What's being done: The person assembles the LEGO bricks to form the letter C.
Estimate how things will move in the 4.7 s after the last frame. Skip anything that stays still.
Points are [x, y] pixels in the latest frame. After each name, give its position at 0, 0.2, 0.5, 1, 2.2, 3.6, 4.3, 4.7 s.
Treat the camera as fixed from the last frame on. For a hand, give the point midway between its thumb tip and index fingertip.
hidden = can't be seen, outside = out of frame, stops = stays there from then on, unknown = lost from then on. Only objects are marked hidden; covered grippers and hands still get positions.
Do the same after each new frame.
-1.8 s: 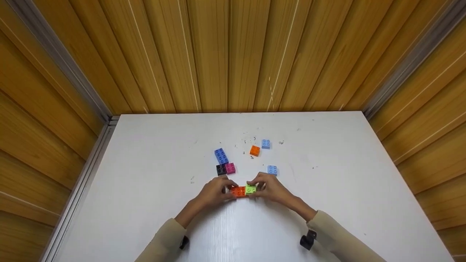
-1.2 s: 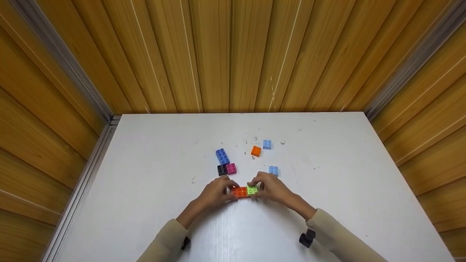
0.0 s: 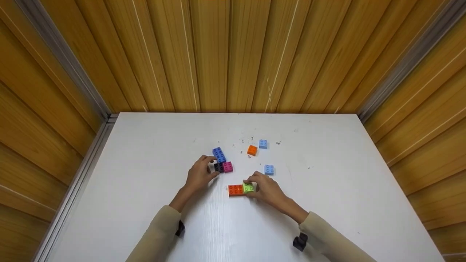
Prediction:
black LEGO brick: [218, 167] [219, 168] [220, 168] [226, 176] [228, 188] stops
left hand: [222, 169] [223, 171] [224, 173] [230, 179] [233, 191] [234, 192] [234, 191] [238, 175]

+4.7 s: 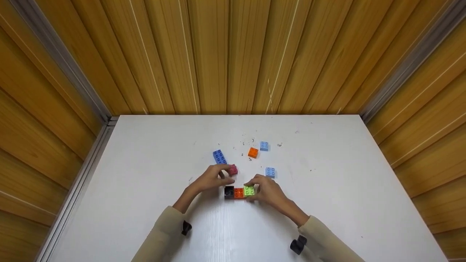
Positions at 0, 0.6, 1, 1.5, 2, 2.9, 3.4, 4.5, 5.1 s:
magenta LEGO brick: [233, 170] [231, 169] [231, 173] [229, 175] [231, 180] [229, 189] stops
left hand: [238, 178] [238, 173] [236, 178] [234, 177] [236, 183] [234, 191] [235, 192] [236, 192] [234, 173]

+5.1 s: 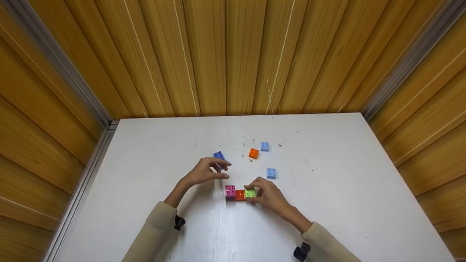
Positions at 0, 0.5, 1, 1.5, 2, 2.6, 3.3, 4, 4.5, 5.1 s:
small orange LEGO brick: [253, 154] [253, 154] [253, 154] [248, 163] [241, 159] [232, 170] [230, 185] [229, 188] stops
left hand: [235, 174] [252, 157] [258, 158] [253, 166] [248, 163] [240, 175] [237, 189] [236, 193] stops

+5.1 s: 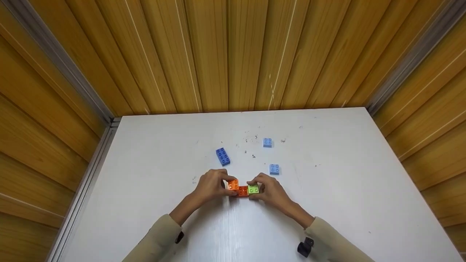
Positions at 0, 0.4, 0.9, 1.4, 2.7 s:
left hand: [241, 189] [241, 189] [242, 191] [250, 158] [270, 149]

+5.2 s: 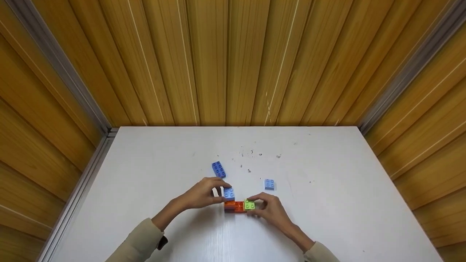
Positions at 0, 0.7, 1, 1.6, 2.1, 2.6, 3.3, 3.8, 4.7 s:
left hand: [233, 196] [231, 201] [231, 200] [232, 200] [231, 199] [232, 200] [241, 201] [230, 202] [235, 203]

